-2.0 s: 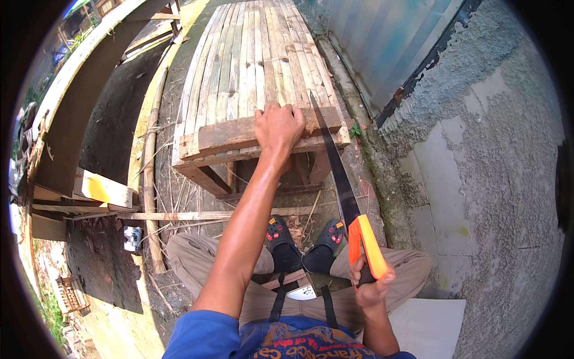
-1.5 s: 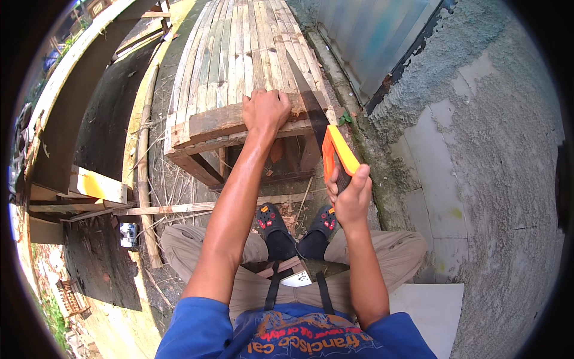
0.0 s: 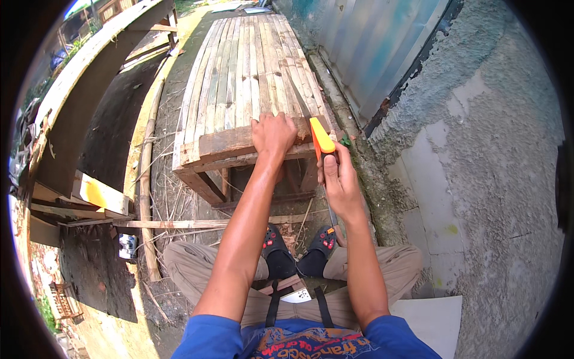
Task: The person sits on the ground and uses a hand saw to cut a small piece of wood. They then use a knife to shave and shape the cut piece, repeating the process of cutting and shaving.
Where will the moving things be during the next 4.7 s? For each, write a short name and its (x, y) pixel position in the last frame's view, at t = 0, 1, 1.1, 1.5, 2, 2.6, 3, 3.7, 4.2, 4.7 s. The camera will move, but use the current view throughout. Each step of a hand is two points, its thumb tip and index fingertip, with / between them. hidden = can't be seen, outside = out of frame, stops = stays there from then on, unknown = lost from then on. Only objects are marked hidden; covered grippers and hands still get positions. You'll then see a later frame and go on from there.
hand saw with orange handle: (313, 121) (314, 109) (315, 115) (352, 218) (331, 163) (321, 122) (347, 217) (347, 217) (317, 120) (331, 154)
right hand: (331, 155)/(323, 147) (320, 129)/(327, 129) (324, 141)/(331, 135) (360, 267)/(367, 264) (339, 198)/(344, 197) (327, 153)/(334, 155) (356, 265)/(362, 259) (355, 269)/(360, 264) (321, 154)/(326, 152) (343, 189)/(347, 185)

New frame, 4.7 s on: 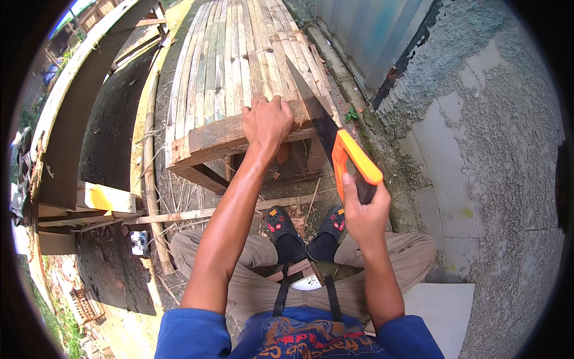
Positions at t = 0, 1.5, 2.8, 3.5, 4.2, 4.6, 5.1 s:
hand saw with orange handle: (330, 136) (340, 169) (345, 177) (323, 120) (325, 114) (337, 181) (312, 98)
left hand: (283, 102)/(275, 103) (284, 103)/(277, 105) (276, 98)/(268, 100) (285, 104)/(278, 109) (272, 89)/(264, 94) (281, 105)/(272, 107) (286, 102)/(278, 104)
right hand: (345, 177)/(350, 171) (349, 218)/(355, 214) (357, 228)/(359, 224) (324, 157)/(325, 167) (338, 146)/(343, 164) (341, 236)/(341, 241) (317, 133)/(321, 147)

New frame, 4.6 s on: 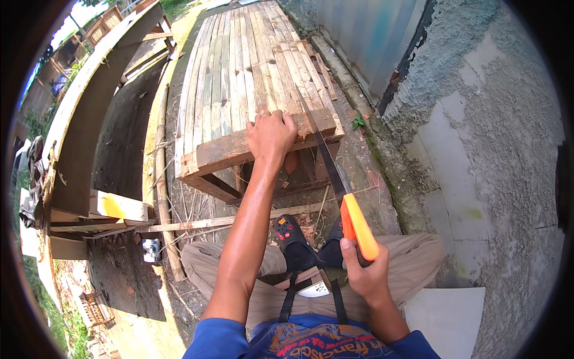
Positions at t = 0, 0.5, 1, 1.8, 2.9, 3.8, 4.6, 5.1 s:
hand saw with orange handle: (339, 187) (312, 106) (345, 184) (335, 160) (320, 129) (353, 188) (341, 173) (311, 93)
right hand: (344, 241)/(345, 246) (318, 139)/(323, 153) (356, 233)/(354, 240) (348, 205)/(347, 215) (330, 164)/(333, 176) (367, 236)/(365, 242) (350, 218)/(349, 227) (317, 130)/(323, 147)

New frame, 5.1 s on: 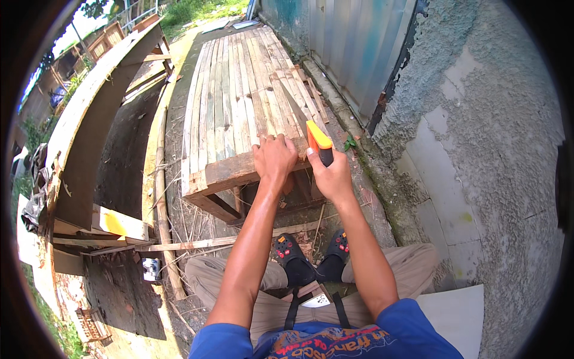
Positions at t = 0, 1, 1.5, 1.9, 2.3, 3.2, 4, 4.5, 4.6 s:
hand saw with orange handle: (306, 124) (326, 177) (310, 137) (337, 202) (335, 217) (340, 212) (310, 167) (318, 179) (318, 188)
right hand: (312, 156)/(318, 171) (336, 212)/(338, 222) (321, 161)/(324, 174) (347, 239)/(348, 245) (339, 265)/(341, 271) (349, 258)/(348, 272) (310, 210)/(315, 216) (318, 218)/(323, 228) (319, 226)/(323, 233)

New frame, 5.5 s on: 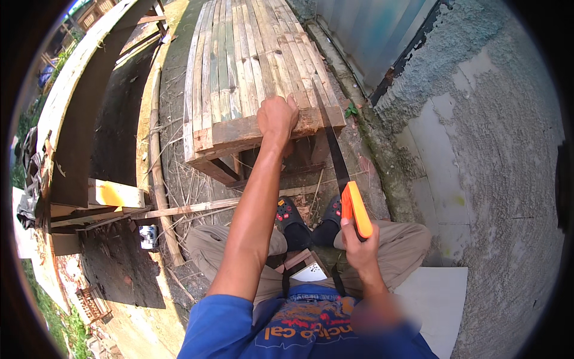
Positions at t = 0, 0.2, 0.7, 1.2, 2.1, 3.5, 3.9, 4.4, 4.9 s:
hand saw with orange handle: (343, 176) (353, 213) (331, 115) (332, 135) (322, 99) (345, 173) (326, 120) (329, 121) (352, 202)
right hand: (342, 221)/(344, 234) (354, 263)/(354, 274) (327, 151)/(329, 168) (331, 174)/(335, 190) (318, 129)/(321, 144) (350, 222)/(352, 233) (324, 157)/(330, 173) (330, 156)/(333, 172) (353, 257)/(356, 267)

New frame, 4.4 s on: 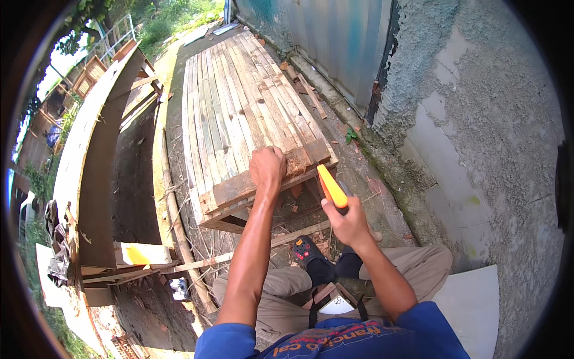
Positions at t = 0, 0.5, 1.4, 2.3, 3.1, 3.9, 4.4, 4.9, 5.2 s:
hand saw with orange handle: (317, 166) (355, 239) (353, 230) (323, 170) (314, 151) (313, 150) (351, 230) (333, 189) (350, 218)
right hand: (324, 200)/(331, 214) (363, 292)/(367, 299) (364, 280)/(368, 288) (334, 206)/(339, 219) (324, 186)/(331, 200) (324, 183)/(329, 196) (363, 281)/(366, 288) (341, 228)/(348, 237) (363, 265)/(366, 269)

